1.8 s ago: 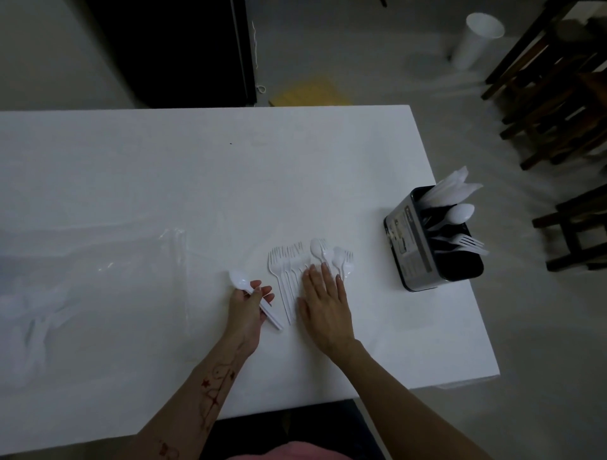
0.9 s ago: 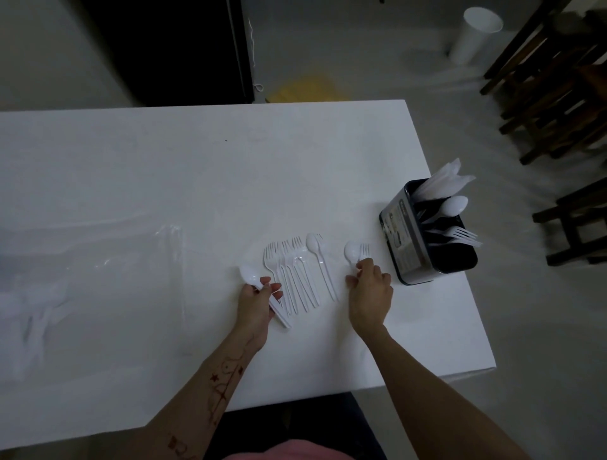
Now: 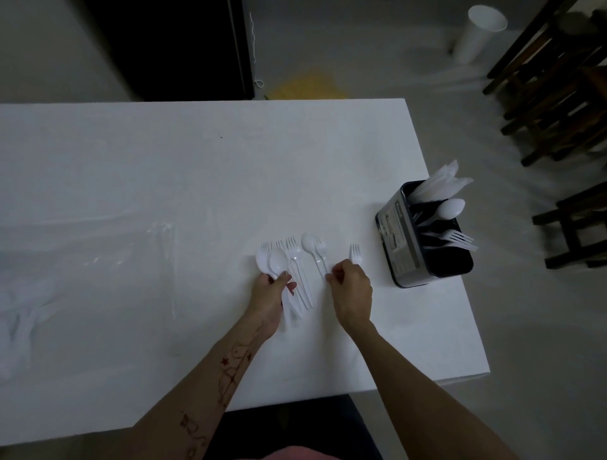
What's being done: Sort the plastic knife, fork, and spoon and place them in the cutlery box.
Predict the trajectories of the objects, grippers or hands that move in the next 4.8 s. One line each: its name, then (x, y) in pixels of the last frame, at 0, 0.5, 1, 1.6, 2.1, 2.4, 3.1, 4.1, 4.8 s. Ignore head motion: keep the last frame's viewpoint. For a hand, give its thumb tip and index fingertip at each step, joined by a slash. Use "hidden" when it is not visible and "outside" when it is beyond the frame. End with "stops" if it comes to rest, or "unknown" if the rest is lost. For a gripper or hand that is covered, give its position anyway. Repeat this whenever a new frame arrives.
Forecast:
bunch of white plastic spoons: (276, 282) (265, 292) (266, 290) (338, 201) (451, 206) (437, 215) (439, 219) stops
white plastic spoon: (318, 260) (325, 256) (281, 291) hidden hidden hidden hidden hidden hidden
white plastic fork: (323, 254) (323, 254) (323, 254) (323, 254) (323, 254) (323, 254) (323, 254) (259, 278) hidden
bunch of white plastic forks: (290, 266) (290, 266) (290, 266) (290, 266) (290, 266) (290, 266) (290, 266) (290, 266) (263, 280)
white plastic fork: hidden hidden hidden hidden hidden hidden hidden (298, 267) (278, 275)
left hand: (287, 273)/(290, 270) (267, 279)/(275, 281) (274, 273)/(280, 275) (344, 192)/(350, 188) (444, 206)/(451, 212) (431, 225)/(434, 203) (310, 264)/(316, 256) (261, 270)/(268, 273) (263, 263)/(276, 265)
right hand: (330, 275)/(335, 273) (334, 274)/(341, 274) (287, 297)/(288, 296) (419, 223)/(411, 223) (482, 204)/(472, 182) (467, 218)/(451, 199) (363, 279)/(367, 282) (301, 287)/(315, 283) (283, 297)/(294, 294)

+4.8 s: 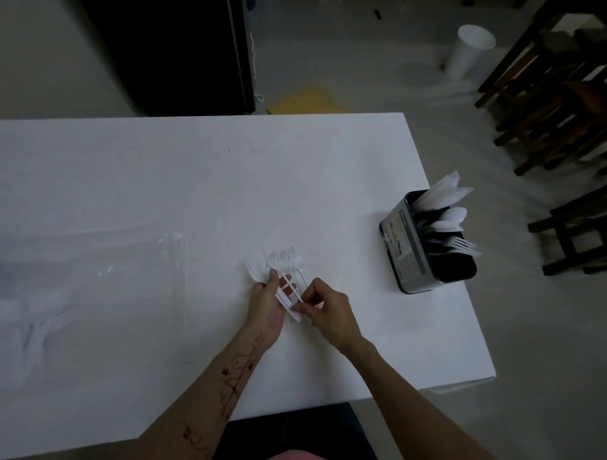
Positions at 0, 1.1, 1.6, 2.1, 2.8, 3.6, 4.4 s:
bunch of white plastic forks: (273, 287) (261, 292) (258, 292) (258, 294) (261, 296) (254, 296) (270, 291)
white plastic fork: hidden (294, 281) (312, 267) hidden hidden hidden hidden
white plastic fork: hidden hidden (285, 283) (285, 283) (276, 292) hidden hidden
white plastic fork: hidden (275, 281) (275, 281) (275, 281) (275, 281) (275, 281) (281, 296)
left hand: (274, 271)/(285, 273) (270, 285)/(273, 282) (264, 286)/(268, 284) (270, 286)/(267, 281) (270, 279)/(274, 281) (265, 284)/(267, 284) (278, 276)/(283, 277)
right hand: (293, 304)/(304, 301) (304, 294)/(311, 293) (323, 289)/(323, 291) (297, 301)/(305, 303) (290, 299)/(288, 303) (283, 302)/(281, 307) (295, 305)/(300, 307)

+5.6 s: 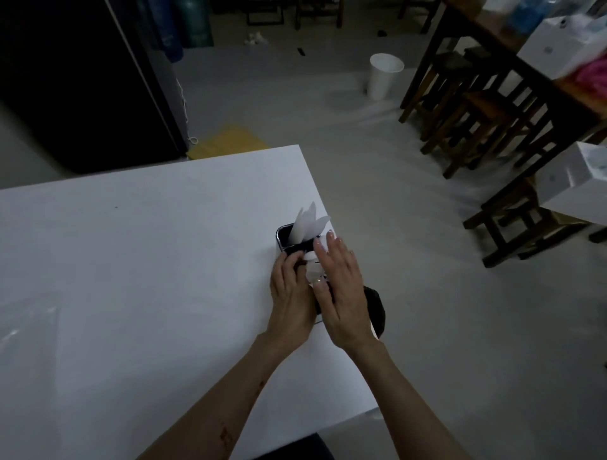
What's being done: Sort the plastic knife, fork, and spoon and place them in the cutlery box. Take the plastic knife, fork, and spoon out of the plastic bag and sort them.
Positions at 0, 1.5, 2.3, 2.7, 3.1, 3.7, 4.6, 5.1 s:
clear plastic bag: (28, 379) outside (85, 358) (43, 351) (51, 383) (45, 391) (60, 388) (61, 380)
pile of white plastic cutlery: outside outside (52, 377) (106, 326) (107, 361) (101, 377) (113, 367) (106, 373)
left hand: (323, 289)/(307, 253) outside outside outside outside (160, 324)/(149, 333) (72, 336)/(73, 332) outside
right hand: (319, 273)/(319, 239) (19, 382)/(43, 380) (177, 315)/(173, 323) (180, 320)/(178, 323) (176, 341)/(172, 343) (152, 355)/(166, 350) (164, 325)/(163, 339) (176, 326)/(164, 336)

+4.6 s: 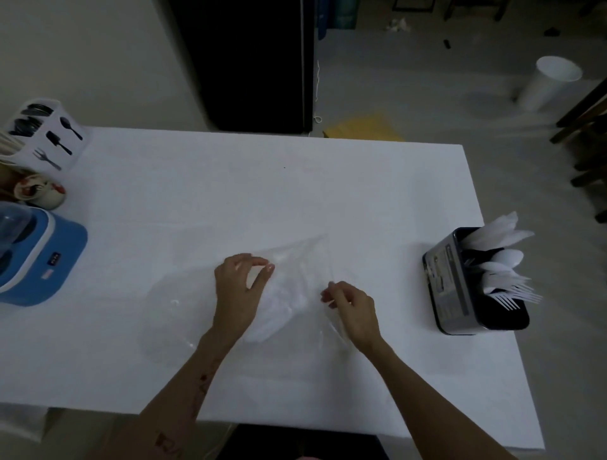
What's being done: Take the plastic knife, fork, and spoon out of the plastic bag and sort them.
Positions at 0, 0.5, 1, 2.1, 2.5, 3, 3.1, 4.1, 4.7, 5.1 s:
clear plastic bag: (251, 305) (255, 300) (244, 285) (241, 290) (230, 291) (231, 290) (232, 289) (224, 295) (221, 284) (223, 286)
pile of white plastic cutlery: (275, 304) (268, 307) (278, 303) (307, 297) (314, 294) (323, 297) (322, 296) (342, 292) (368, 285) (368, 285)
left hand: (269, 267)/(266, 264) (206, 261)/(200, 273) (224, 230)/(217, 247) (241, 288)/(242, 287) (226, 289)/(231, 288) (229, 286)/(233, 286) (230, 285)/(233, 287) (216, 293)/(224, 289) (232, 256)/(249, 252) (218, 275)/(227, 269)
right hand: (331, 284)/(326, 295) (340, 289)/(328, 294) (325, 311)/(330, 277) (346, 305)/(333, 296) (353, 309)/(343, 283) (305, 313)/(312, 302) (304, 302)/(312, 306) (360, 310)/(342, 280) (331, 311)/(322, 281) (297, 310)/(296, 280)

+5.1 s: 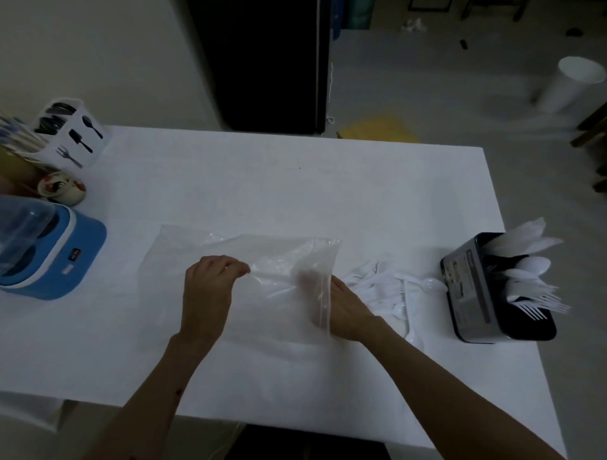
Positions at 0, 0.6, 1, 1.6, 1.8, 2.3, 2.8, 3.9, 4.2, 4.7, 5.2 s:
clear plastic bag: (239, 286) (240, 289) (212, 295) (191, 279) (168, 268) (164, 276) stops
pile of white plastic cutlery: (384, 289) (384, 289) (358, 293) (358, 285) (354, 288) (363, 287) stops
white plastic knife: hidden hidden hidden hidden hidden hidden (353, 297) (317, 300) (328, 297) hidden hidden
white plastic knife: hidden hidden hidden hidden hidden hidden hidden (363, 296) (341, 301) (315, 300) hidden
white plastic knife: hidden hidden hidden hidden hidden hidden hidden hidden hidden (359, 313) (338, 303)
bunch of white plastic knives: hidden hidden hidden hidden hidden hidden hidden hidden hidden (307, 311) (325, 321)
left hand: (235, 276)/(243, 270) (231, 282)/(240, 274) (194, 286)/(209, 273) (254, 328)/(269, 296) (243, 320)/(248, 292) (320, 278)/(323, 264) (319, 318)/(321, 307) (314, 303)/(323, 309) (332, 299)/(339, 303) (314, 308)/(316, 314) (336, 317)/(337, 316)
right hand: (311, 313)/(311, 282) (319, 308)/(318, 313) (387, 289)/(364, 279) (326, 324)/(326, 293) (330, 323)/(319, 298) (363, 322)/(364, 301) (367, 285)/(374, 292) (366, 278)/(370, 284) (351, 275)/(357, 281) (359, 291)/(368, 293) (342, 279)/(355, 291)

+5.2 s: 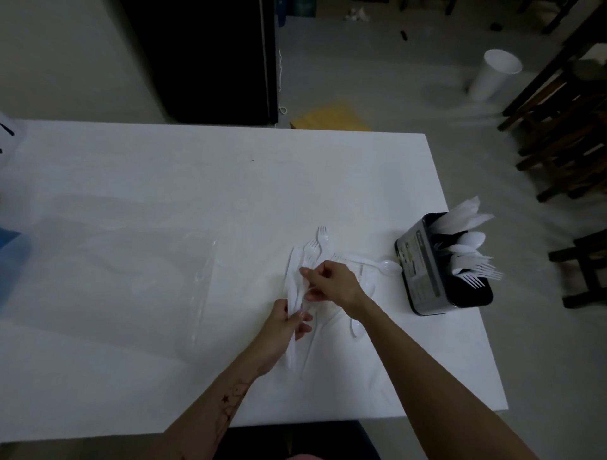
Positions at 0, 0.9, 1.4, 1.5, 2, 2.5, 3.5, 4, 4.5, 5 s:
white plastic knife: hidden (319, 319) (288, 308) hidden hidden hidden hidden hidden hidden hidden
white plastic knife: hidden hidden hidden hidden (296, 322) (279, 307) hidden hidden hidden hidden
white plastic knife: hidden hidden hidden hidden hidden hidden (302, 296) (262, 296) hidden hidden
white plastic knife: hidden hidden hidden hidden hidden hidden (319, 257) (316, 265) (286, 281) hidden
bunch of white plastic knives: (290, 313) (280, 316) (276, 327) (268, 325) (260, 319) (266, 319) (259, 311) (259, 315) (266, 297) (324, 245)
left hand: (301, 308)/(301, 306) (288, 310)/(290, 307) (284, 321)/(287, 317) (271, 321)/(278, 317) (263, 313)/(269, 312) (276, 318)/(277, 310) (263, 301)/(268, 298) (267, 310)/(267, 305) (277, 288)/(280, 285) (334, 238)/(334, 238)
right hand: (303, 269)/(317, 280) (323, 294)/(335, 297) (293, 286)/(305, 292) (299, 283)/(308, 297) (303, 301)/(310, 306) (295, 281)/(302, 289) (311, 275)/(311, 288) (301, 268)/(312, 282) (295, 293)/(297, 297) (363, 255)/(363, 265)

